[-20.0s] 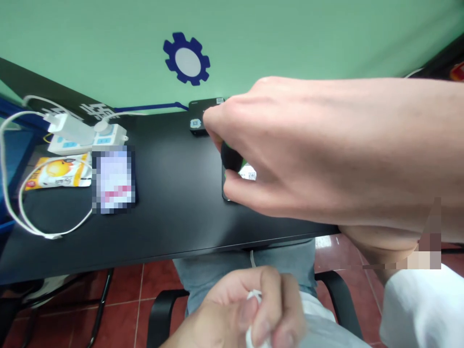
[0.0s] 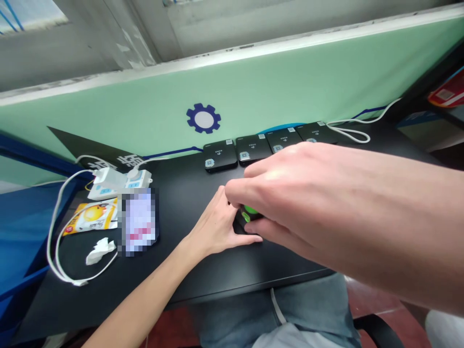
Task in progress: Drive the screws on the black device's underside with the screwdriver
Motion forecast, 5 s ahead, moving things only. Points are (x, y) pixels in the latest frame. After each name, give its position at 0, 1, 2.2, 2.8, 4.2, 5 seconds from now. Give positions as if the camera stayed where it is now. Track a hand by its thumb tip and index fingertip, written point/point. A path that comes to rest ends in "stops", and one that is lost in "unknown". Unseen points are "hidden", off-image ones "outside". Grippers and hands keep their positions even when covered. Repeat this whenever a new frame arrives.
large lime green and black screwdriver: (249, 212) (278, 217) (312, 170) (286, 165) (280, 166) (280, 176)
black device with white underside label: hidden (254, 212) (257, 207) (254, 203) (252, 208) (253, 208)
right hand: (257, 215)/(260, 222) (280, 233)/(273, 212) (294, 162)/(296, 169) (281, 152)/(270, 153) (276, 178)/(267, 165) (272, 190)/(265, 165)

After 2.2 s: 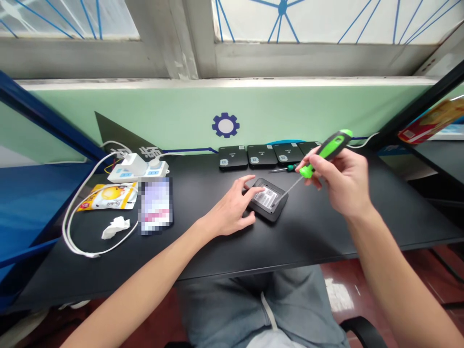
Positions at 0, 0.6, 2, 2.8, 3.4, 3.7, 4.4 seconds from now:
large lime green and black screwdriver: (316, 162) (290, 169) (291, 163) (290, 170) (291, 171) (290, 169) (307, 162)
left hand: (251, 212)/(264, 192) (255, 218)/(265, 188) (261, 222)/(263, 183) stops
right hand: (305, 155)/(304, 163) (288, 157)/(278, 158) (287, 172)/(281, 162) (283, 180)/(279, 162) (282, 183)/(281, 168) (283, 180)/(278, 169) (292, 172)/(290, 164)

